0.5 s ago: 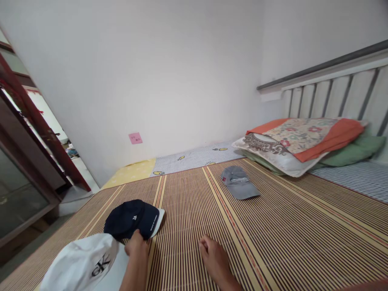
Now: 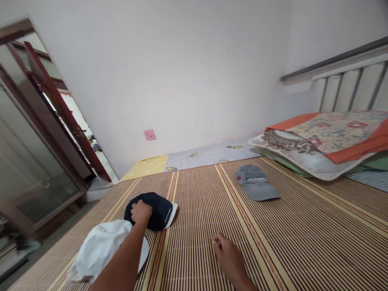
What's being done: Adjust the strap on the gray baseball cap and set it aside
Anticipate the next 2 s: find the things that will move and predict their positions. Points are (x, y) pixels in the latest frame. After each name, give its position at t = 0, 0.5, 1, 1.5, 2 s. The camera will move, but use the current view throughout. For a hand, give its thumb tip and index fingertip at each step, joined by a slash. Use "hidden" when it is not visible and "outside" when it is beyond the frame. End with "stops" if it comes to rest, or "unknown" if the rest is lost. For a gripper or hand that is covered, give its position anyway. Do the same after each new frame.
navy blue baseball cap: (150, 210) (147, 207) (184, 191) (216, 234) (221, 219)
left hand: (148, 203)/(143, 202) (152, 199)/(154, 202) (177, 196)/(177, 197) unknown
right hand: (216, 240)/(212, 245) (216, 240)/(213, 244) (213, 231)/(212, 239) (225, 222)/(219, 218) unknown

